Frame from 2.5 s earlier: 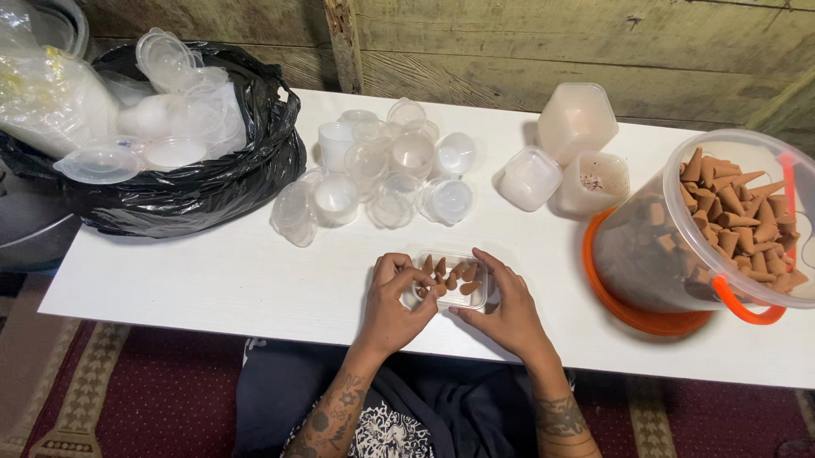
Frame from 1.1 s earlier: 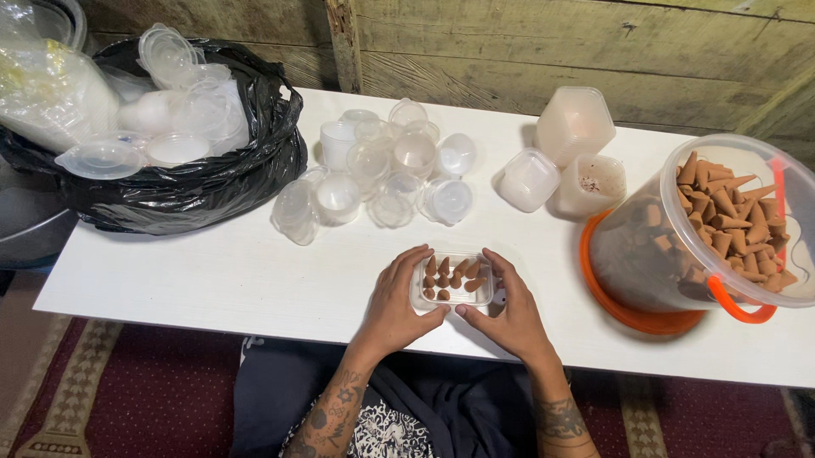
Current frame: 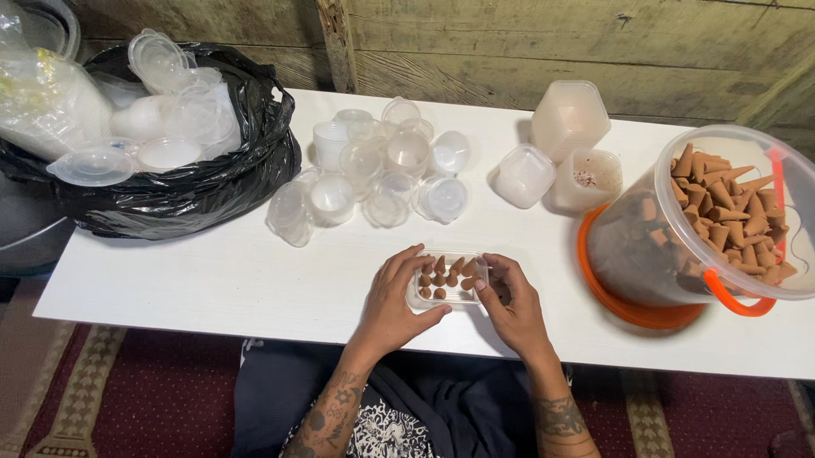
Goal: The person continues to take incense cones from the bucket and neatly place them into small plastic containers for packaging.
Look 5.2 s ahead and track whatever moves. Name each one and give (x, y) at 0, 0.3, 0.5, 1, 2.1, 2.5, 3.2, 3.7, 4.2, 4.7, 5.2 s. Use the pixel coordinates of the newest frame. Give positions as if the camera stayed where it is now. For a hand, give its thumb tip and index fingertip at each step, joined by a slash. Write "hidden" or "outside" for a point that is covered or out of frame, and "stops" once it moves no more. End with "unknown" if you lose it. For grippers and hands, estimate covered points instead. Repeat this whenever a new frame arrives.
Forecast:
left hand: (449, 311)/(433, 262) (446, 308)/(424, 244) (445, 308)/(424, 246) (454, 314)/(447, 290) (448, 309)/(441, 298) (448, 308)/(440, 294) (449, 308)/(429, 293) (446, 307)/(425, 285) (448, 307)/(424, 275) (456, 307)/(423, 262) (641, 229)/(650, 214)
right hand: (477, 282)/(483, 258) (479, 285)/(488, 256) (478, 287)/(487, 257) (477, 286)/(486, 258) (477, 287)/(485, 260) (477, 286)/(485, 259) (476, 286)/(485, 259) (476, 285)/(484, 258) (475, 285)/(485, 258) (503, 284)/(515, 258) (795, 226)/(802, 215)

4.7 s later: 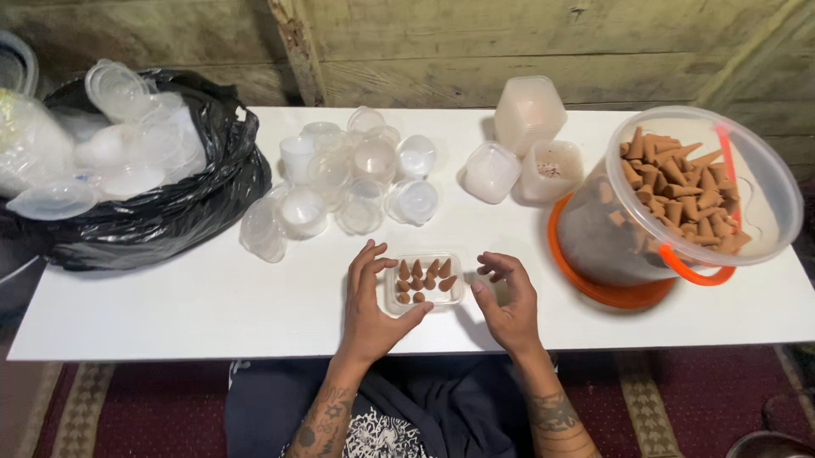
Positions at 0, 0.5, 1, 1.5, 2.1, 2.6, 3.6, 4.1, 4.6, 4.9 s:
left hand: (431, 307)/(395, 265) (594, 214)/(600, 199) (645, 187)/(645, 177) (656, 218)/(649, 179) (614, 211)/(607, 176) (579, 257)/(562, 233) (396, 270)/(398, 255) (405, 275)/(407, 258) (406, 271)/(405, 259) (407, 267)/(405, 258)
right hand: (476, 280)/(485, 253) (734, 198)/(739, 186) (663, 180)/(665, 174) (654, 175)/(656, 179) (621, 182)/(626, 177) (588, 232)/(578, 220) (454, 267)/(459, 250) stops

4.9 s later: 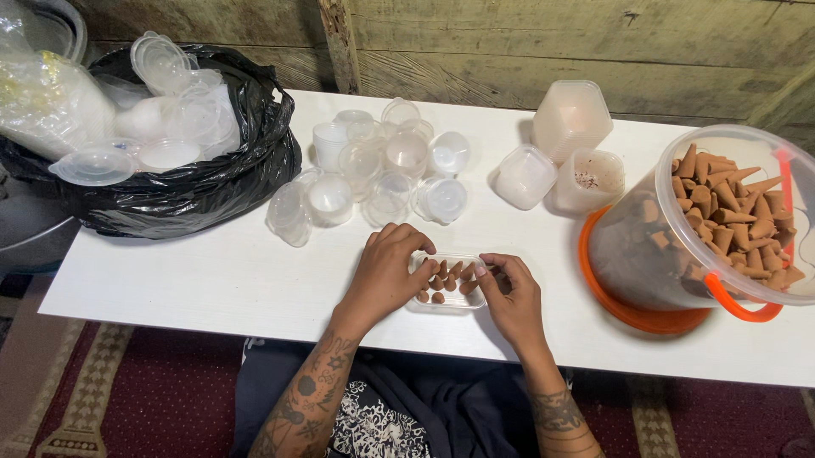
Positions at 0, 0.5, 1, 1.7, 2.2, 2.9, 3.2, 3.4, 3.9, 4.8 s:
left hand: (431, 265)/(430, 255) (429, 273)/(426, 248) (437, 264)/(434, 234) (430, 270)/(430, 255) (433, 282)/(432, 271) (439, 267)/(432, 264) (437, 262)/(434, 260) (435, 262)/(437, 257) (437, 259)/(436, 255) (446, 266)/(444, 253)

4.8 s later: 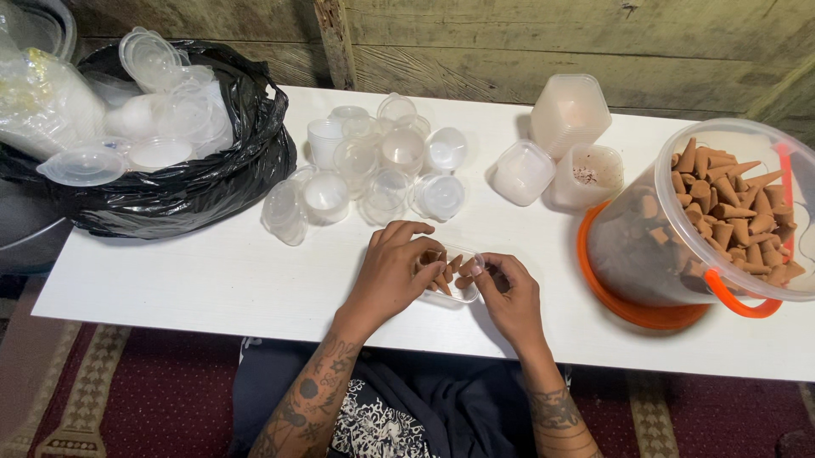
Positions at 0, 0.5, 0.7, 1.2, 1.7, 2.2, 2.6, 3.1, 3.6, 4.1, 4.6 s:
left hand: (442, 266)/(440, 253) (447, 304)/(419, 232) (443, 302)/(420, 234) (440, 299)/(422, 236) (436, 299)/(421, 239) (436, 301)/(420, 239) (439, 301)/(421, 240) (435, 302)/(422, 243) (437, 303)/(422, 245) stops
right hand: (475, 265)/(476, 261) (484, 269)/(490, 254) (460, 288)/(453, 279) (438, 291)/(433, 280) (475, 272)/(463, 267) (463, 293)/(450, 290) (445, 291)/(443, 290) (470, 292)/(468, 285) (452, 295)/(453, 281) (459, 294)/(455, 283) (453, 286)/(450, 274)

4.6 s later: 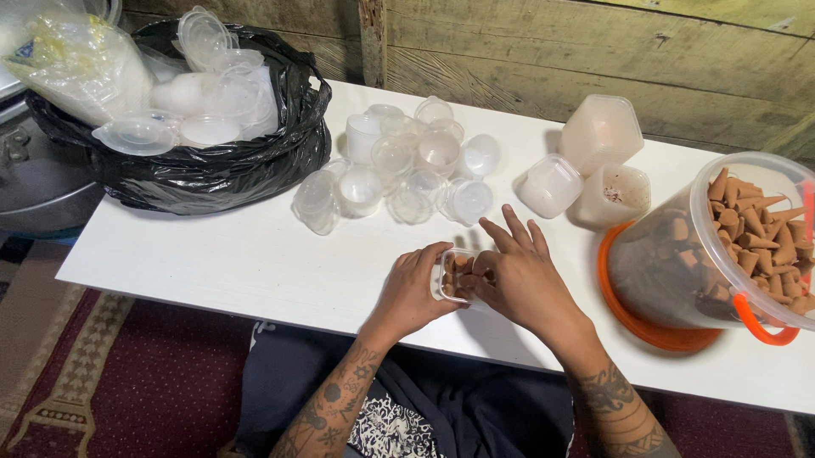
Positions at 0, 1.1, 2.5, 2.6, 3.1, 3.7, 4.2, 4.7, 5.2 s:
left hand: (467, 304)/(450, 246) (465, 305)/(448, 245) (461, 302)/(449, 245) (461, 303)/(449, 244) (472, 300)/(452, 244) (445, 267)/(444, 252) (487, 252)/(481, 238) (745, 232)/(739, 223) (722, 211)/(728, 205)
right hand: (479, 288)/(476, 276) (509, 287)/(513, 270) (505, 287)/(512, 262) (506, 287)/(512, 262) (506, 286)/(512, 262) (506, 287)/(512, 264) (578, 289)/(580, 269) outside (801, 239)/(798, 231)

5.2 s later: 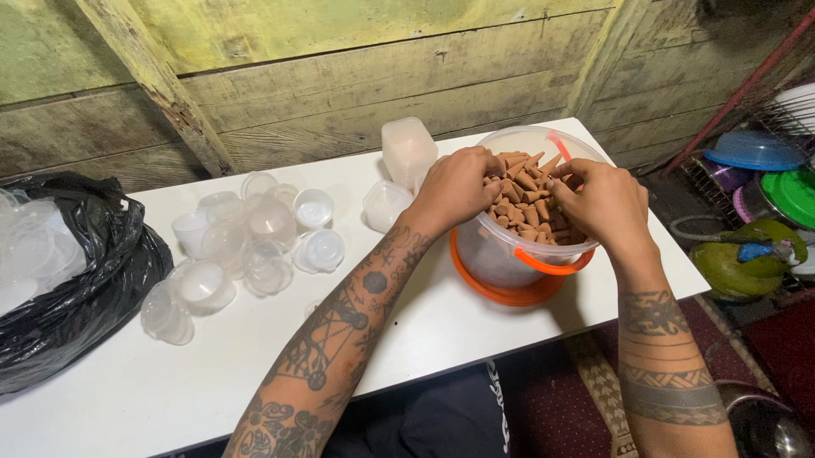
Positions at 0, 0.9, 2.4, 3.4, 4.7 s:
brown incense cone: hidden hidden (341, 355) (302, 333) (311, 339)
left hand: (497, 185)/(502, 178) (520, 187)/(511, 183) (333, 354)/(327, 350) (302, 330)/(301, 329) (339, 353)/(322, 334)
right hand: (558, 185)/(559, 178) (550, 189)/(552, 184) (350, 355)/(349, 346) (390, 308)/(374, 314) (373, 328)/(373, 322)

